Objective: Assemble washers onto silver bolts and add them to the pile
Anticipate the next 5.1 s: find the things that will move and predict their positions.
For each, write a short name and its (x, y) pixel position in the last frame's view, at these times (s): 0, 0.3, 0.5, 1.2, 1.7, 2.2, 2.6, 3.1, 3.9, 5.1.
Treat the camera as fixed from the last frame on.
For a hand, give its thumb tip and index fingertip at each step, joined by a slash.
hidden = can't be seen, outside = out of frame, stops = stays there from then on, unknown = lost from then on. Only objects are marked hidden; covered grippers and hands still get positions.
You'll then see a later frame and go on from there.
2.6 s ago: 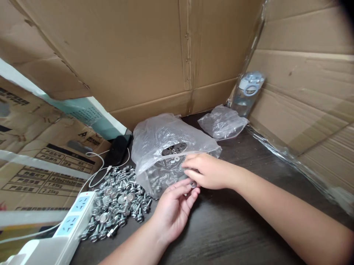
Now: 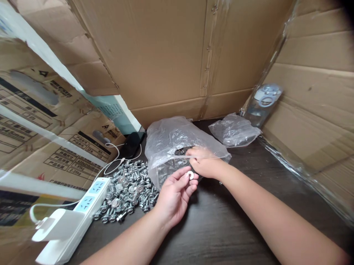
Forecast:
left hand: (190, 175)/(190, 168) (192, 173)/(187, 168) (197, 176)/(192, 172) (194, 179)/(192, 171) (193, 179)/(191, 170) (197, 178)/(193, 169) (200, 180)/(195, 172) (202, 179)/(196, 177) (197, 178)/(192, 181) (195, 176)/(195, 176)
right hand: (192, 158)/(187, 162) (201, 174)/(196, 174) (196, 177)/(194, 182) (193, 171)/(196, 178) (191, 176)/(193, 183) (194, 174)/(195, 181) (195, 175)/(196, 182) (194, 176)/(197, 183) (196, 178)/(197, 183) (197, 174)/(195, 176)

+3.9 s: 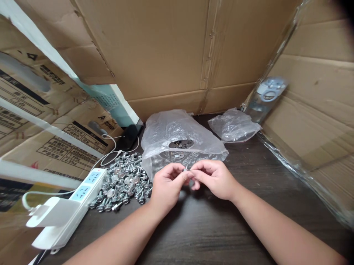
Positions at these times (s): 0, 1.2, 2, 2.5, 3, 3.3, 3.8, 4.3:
small silver nut: hidden hidden hidden (196, 163) (194, 165) (193, 165) (191, 167) (190, 172)
left hand: (193, 172)/(187, 174) (191, 169)/(190, 170) (189, 170)/(188, 167) (190, 169)/(187, 165) (190, 168)/(188, 168) (189, 169)/(187, 168) (188, 170)/(188, 172) (188, 170)/(187, 173)
right hand: (191, 171)/(192, 176) (192, 167)/(191, 169) (190, 169)/(188, 169) (195, 161)/(190, 153) (190, 165)/(185, 158) (190, 165)/(183, 157) (188, 168)/(180, 165) (191, 172)/(184, 177)

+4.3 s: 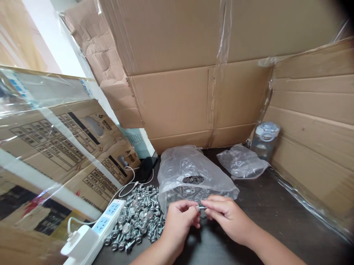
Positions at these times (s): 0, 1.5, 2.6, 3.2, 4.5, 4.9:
silver bolt: (201, 208) (205, 206) (204, 201) (204, 203) (204, 204) (202, 201)
small silver nut: (205, 208) (210, 205) (209, 201) (208, 203) (210, 204) (207, 200)
left hand: (203, 206)/(202, 210) (206, 208)/(207, 203) (202, 205)/(203, 202) (204, 206)/(203, 203) (204, 205)/(203, 203) (201, 203)/(199, 201)
right hand: (206, 209)/(200, 214) (208, 196)/(202, 204) (208, 202)/(206, 206) (208, 200)/(208, 209) (208, 207)/(206, 204) (213, 197)/(207, 201)

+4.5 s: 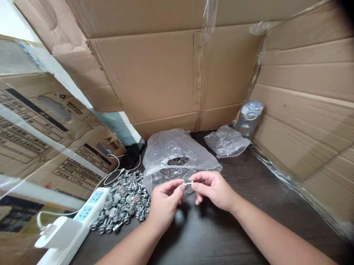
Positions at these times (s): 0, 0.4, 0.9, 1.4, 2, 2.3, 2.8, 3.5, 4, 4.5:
right hand: (190, 186)/(190, 184) (195, 177)/(190, 181) (191, 182)/(189, 187) (191, 188)/(188, 182) (192, 188)/(190, 184) (190, 182)/(196, 194) (192, 188)/(190, 182) (193, 184)/(191, 182) (192, 179)/(193, 190) (192, 188)/(189, 181)

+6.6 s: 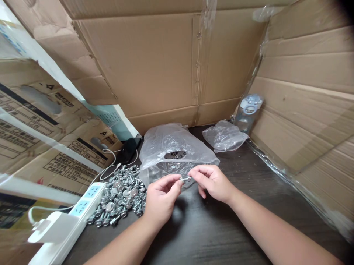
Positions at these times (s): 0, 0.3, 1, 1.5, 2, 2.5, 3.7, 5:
right hand: (191, 172)/(190, 180) (187, 182)/(186, 178) (189, 180)/(188, 176) (191, 170)/(190, 182) (187, 182)/(186, 181) (189, 178)/(188, 178) (189, 176)/(190, 182) (193, 171)/(190, 179)

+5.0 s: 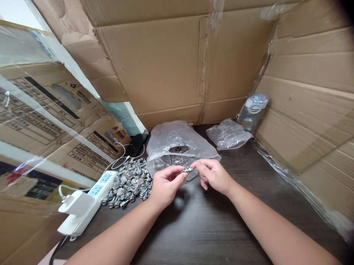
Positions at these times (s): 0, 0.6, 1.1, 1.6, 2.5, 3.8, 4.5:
right hand: (194, 163)/(192, 171) (193, 163)/(193, 174) (189, 171)/(190, 173) (192, 166)/(189, 169) (190, 171)/(187, 169) (191, 165)/(190, 173) (191, 167)/(197, 179)

